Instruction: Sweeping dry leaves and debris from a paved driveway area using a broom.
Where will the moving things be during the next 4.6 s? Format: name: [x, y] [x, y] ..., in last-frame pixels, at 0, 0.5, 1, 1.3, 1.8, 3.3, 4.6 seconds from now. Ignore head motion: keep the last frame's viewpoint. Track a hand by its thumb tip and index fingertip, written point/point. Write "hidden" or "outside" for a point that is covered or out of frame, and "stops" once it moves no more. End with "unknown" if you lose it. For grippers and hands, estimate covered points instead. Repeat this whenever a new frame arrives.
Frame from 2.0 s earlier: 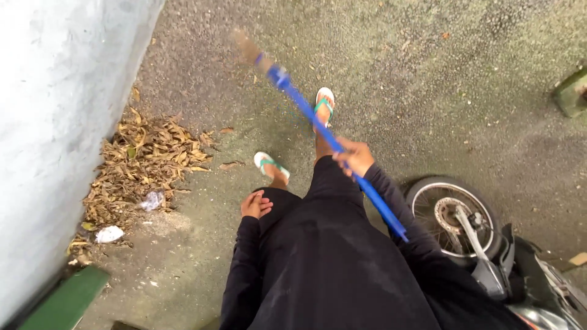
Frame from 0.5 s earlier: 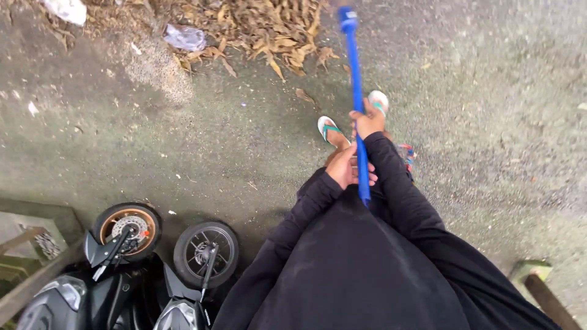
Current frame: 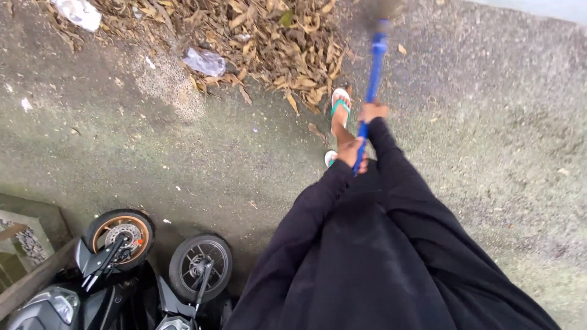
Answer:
blue-handled broom: [375, 73] [327, 61] [254, 87] [200, 84] [315, 134] [290, 159] [313, 80]
pile of dry leaves: [261, 41] [266, 41] [251, 57] [190, 46] [186, 25] stops
left hand: [363, 138]/[366, 145] [311, 153]/[322, 160] [230, 144]/[235, 158] [192, 155]/[199, 164] [184, 179]/[182, 180] [146, 173]/[147, 171] [183, 173]/[185, 170]
right hand: [358, 106]/[366, 104] [321, 111]/[327, 102] [256, 116]/[264, 111] [211, 117]/[222, 106] [301, 159]/[314, 152] [267, 180]/[279, 174] [293, 126]/[304, 117]

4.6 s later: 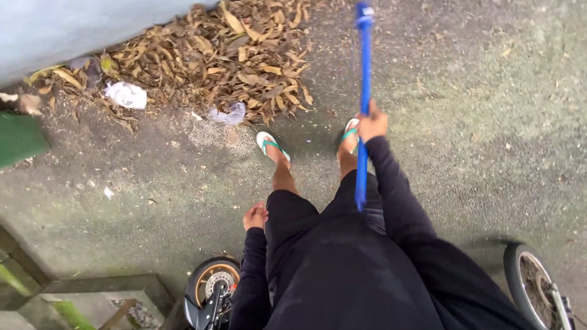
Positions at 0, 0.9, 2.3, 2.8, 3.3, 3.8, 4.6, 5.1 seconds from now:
blue-handled broom: [366, 60] [297, 106] [174, 163] [243, 170] [258, 168] [264, 159] [290, 66] [216, 79]
pile of dry leaves: [216, 60] [216, 60] [149, 107] [178, 82] [178, 82] [178, 82] [178, 82] [159, 73]
crumpled clear plastic: [228, 115] [228, 115] [179, 141] [194, 140] stops
left hand: [262, 205]/[262, 202] [204, 191]/[206, 188] [172, 246]/[184, 248] [190, 218]/[193, 218] [209, 225]/[212, 223] [210, 220]/[214, 217] [208, 180]/[216, 184] [228, 164]/[239, 168]
right hand: [360, 116]/[368, 103] [289, 142]/[300, 131] [190, 192]/[202, 180] [235, 205]/[249, 195] [254, 199]/[265, 191] [262, 187]/[269, 177] [277, 96]/[291, 89] [222, 132]/[231, 122]

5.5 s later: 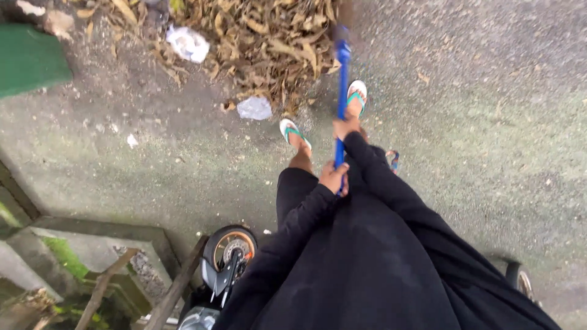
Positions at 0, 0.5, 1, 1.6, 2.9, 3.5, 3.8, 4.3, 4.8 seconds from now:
blue-handled broom: [344, 81] [325, 103] [281, 143] [418, 139] [328, 81] [305, 150] [283, 177] [203, 152] [191, 176]
pile of dry leaves: [266, 41] [223, 90] [208, 105] [252, 45] [252, 45] [250, 72] [245, 88] [199, 69] [180, 86]
left hand: [348, 164]/[346, 168] [284, 200]/[293, 201] [275, 228]/[280, 232] [287, 193]/[288, 196] [219, 193]/[224, 192] [232, 193]/[235, 192] [244, 223]/[245, 217] [204, 211]/[204, 213] [153, 248]/[162, 247]
right hand: [335, 121]/[345, 112] [318, 147]/[327, 132] [282, 168]/[292, 154] [393, 165]/[402, 159] [321, 105]/[321, 104] [297, 170]/[304, 162] [275, 210]/[287, 198] [205, 171]/[218, 161] [183, 202]/[200, 191]

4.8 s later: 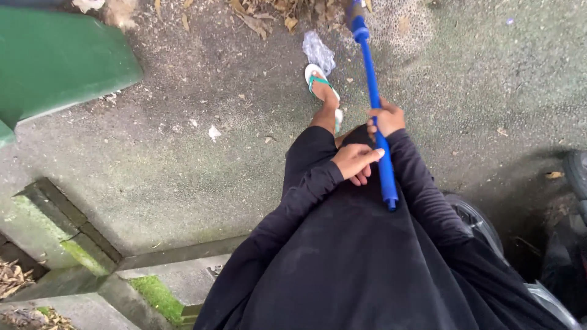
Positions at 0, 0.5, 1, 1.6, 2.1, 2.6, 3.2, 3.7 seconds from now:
blue-handled broom: [371, 73] [326, 120] [344, 104] [422, 1] outside outside outside outside
pile of dry leaves: [289, 11] [289, 11] [292, 27] outside outside outside outside outside
crumpled clear plastic: [318, 52] [309, 51] [290, 13] outside outside outside outside outside
left hand: [382, 153]/[378, 161] [338, 170]/[337, 177] [346, 192]/[337, 195] [382, 99]/[380, 107] outside/[456, 1] [394, 17]/[393, 27] [309, 115]/[305, 121] [335, 103]/[337, 105]
right hand: [367, 111]/[379, 98] [331, 131]/[331, 132] [336, 134]/[348, 121] [391, 52]/[407, 45] outside outside outside outside

